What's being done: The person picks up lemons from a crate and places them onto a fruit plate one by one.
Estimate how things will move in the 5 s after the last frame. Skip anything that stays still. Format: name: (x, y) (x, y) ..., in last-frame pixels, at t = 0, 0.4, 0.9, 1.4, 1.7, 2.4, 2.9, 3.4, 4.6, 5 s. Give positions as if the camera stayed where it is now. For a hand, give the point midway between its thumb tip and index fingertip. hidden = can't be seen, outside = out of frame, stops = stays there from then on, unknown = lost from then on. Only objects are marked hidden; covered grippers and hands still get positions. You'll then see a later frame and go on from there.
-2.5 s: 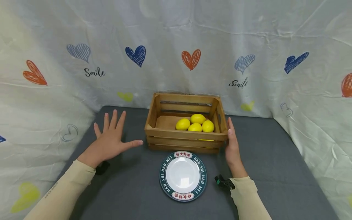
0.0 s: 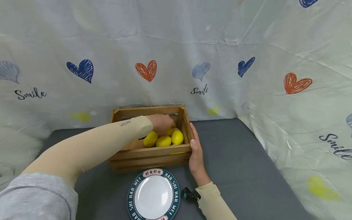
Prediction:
yellow lemon: (169, 131) (168, 133) (168, 131) (160, 124) (153, 127) (150, 152) (157, 181) (157, 179) (158, 179) (156, 175)
left hand: (170, 130) (171, 132) (169, 131) (161, 127) (154, 130) (153, 157) (158, 184) (156, 181) (159, 181) (165, 157)

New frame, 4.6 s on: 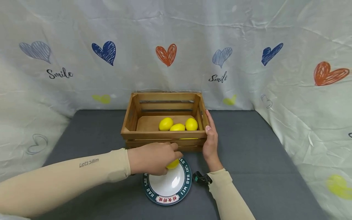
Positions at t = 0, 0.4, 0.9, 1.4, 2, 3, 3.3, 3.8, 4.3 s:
yellow lemon: (166, 124) (166, 124) (166, 124) (168, 124) (169, 125) (169, 122) (169, 119) (163, 114) (152, 123)
left hand: (173, 164) (181, 142) (172, 117) (170, 123) (170, 126) (169, 124) (168, 121) (164, 116) (155, 127)

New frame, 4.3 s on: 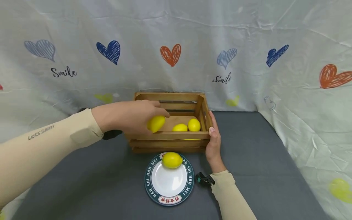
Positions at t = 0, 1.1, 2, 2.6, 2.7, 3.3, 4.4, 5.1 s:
yellow lemon: (156, 123) (154, 174) stops
left hand: (159, 128) (155, 177) (156, 179) (157, 176) (159, 172) (187, 130) (200, 123) (197, 127)

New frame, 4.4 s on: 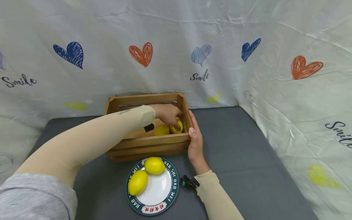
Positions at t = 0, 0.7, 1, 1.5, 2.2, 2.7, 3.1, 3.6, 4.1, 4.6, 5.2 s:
yellow lemon: (177, 126) (179, 125) (178, 125) (175, 120) (157, 117) (146, 126) (146, 142) (151, 175) (151, 195) (149, 200) (148, 202)
left hand: (181, 124) (178, 128) (178, 127) (176, 124) (161, 121) (152, 130) (152, 147) (156, 181) (153, 203) (149, 207) (149, 208)

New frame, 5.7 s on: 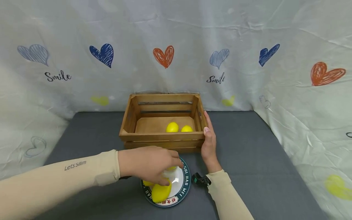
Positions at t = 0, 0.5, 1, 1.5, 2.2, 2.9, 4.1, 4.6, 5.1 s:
yellow lemon: (186, 130) (186, 130) (186, 130) (189, 130) (190, 127) (177, 117) (181, 167) (181, 184) (177, 189)
left hand: (174, 178) (187, 127) (187, 126) (190, 131) (190, 129) (178, 121) (183, 171) (181, 187) (178, 193)

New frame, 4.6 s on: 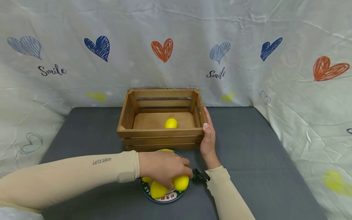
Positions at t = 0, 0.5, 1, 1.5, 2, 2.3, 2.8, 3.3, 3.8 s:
yellow lemon: (180, 182) (176, 186) (174, 188) (175, 184) stops
left hand: (180, 184) (177, 190) (174, 192) (176, 186) (183, 164) (184, 140) (175, 119) (173, 126) (172, 128)

